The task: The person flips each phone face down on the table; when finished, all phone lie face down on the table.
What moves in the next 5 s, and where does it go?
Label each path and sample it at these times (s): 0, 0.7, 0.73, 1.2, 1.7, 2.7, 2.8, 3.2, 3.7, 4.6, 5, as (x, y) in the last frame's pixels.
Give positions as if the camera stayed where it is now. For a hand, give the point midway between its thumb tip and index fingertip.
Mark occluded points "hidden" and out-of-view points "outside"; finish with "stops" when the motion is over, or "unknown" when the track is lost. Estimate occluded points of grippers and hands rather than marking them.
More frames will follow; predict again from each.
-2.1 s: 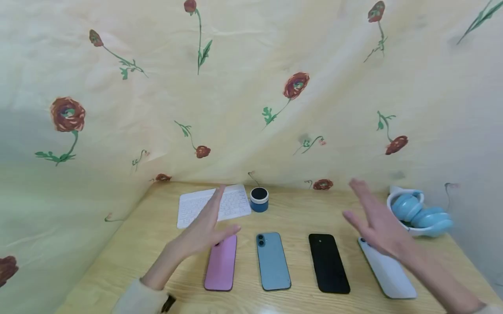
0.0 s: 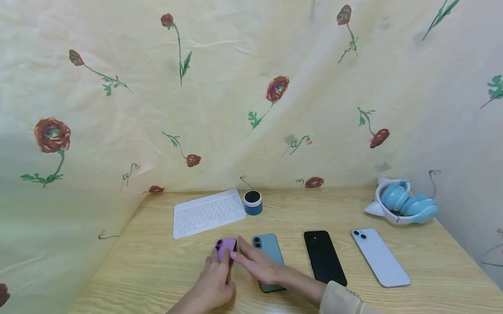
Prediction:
left hand: (235, 263) (230, 253) (231, 255) (228, 264) (224, 267) (280, 267) (280, 266) (286, 265) (282, 254) (275, 252) (274, 259)

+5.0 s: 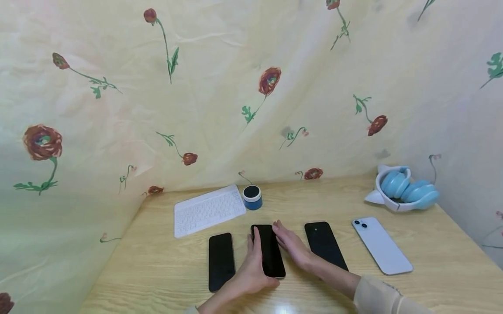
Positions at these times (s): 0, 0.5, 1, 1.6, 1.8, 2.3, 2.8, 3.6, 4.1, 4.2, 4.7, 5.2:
black phone: (326, 249) (326, 249) (326, 249) (326, 249) (327, 250) (327, 249) (327, 248) (327, 248) (328, 246) (327, 246) (322, 236) (315, 237)
left hand: (276, 253) (274, 255) (275, 258) (315, 253) (339, 256) (342, 255) (343, 255) (345, 255) (344, 253) (344, 251) (331, 235) (324, 242)
right hand: (283, 223) (281, 225) (278, 229) (306, 218) (327, 220) (333, 225) (332, 227) (330, 227) (338, 216) (342, 215) (333, 215) (329, 220)

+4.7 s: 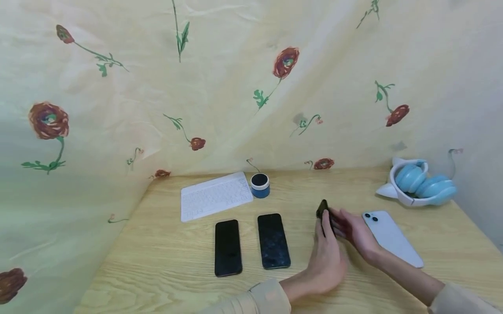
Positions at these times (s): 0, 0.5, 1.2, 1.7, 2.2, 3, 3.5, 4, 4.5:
black phone: (331, 228) (324, 229) (324, 236) stops
pale blue-white phone: (392, 238) (392, 238) (392, 238) (392, 238) (393, 240) (392, 238) (392, 237) (378, 234) hidden
left hand: (341, 227) (333, 234) (333, 240) (351, 244) (402, 250) (403, 247) (402, 244) (393, 238) unknown
right hand: (345, 207) (339, 212) (341, 212) (364, 210) (395, 212) (398, 213) (413, 202) (391, 212) unknown

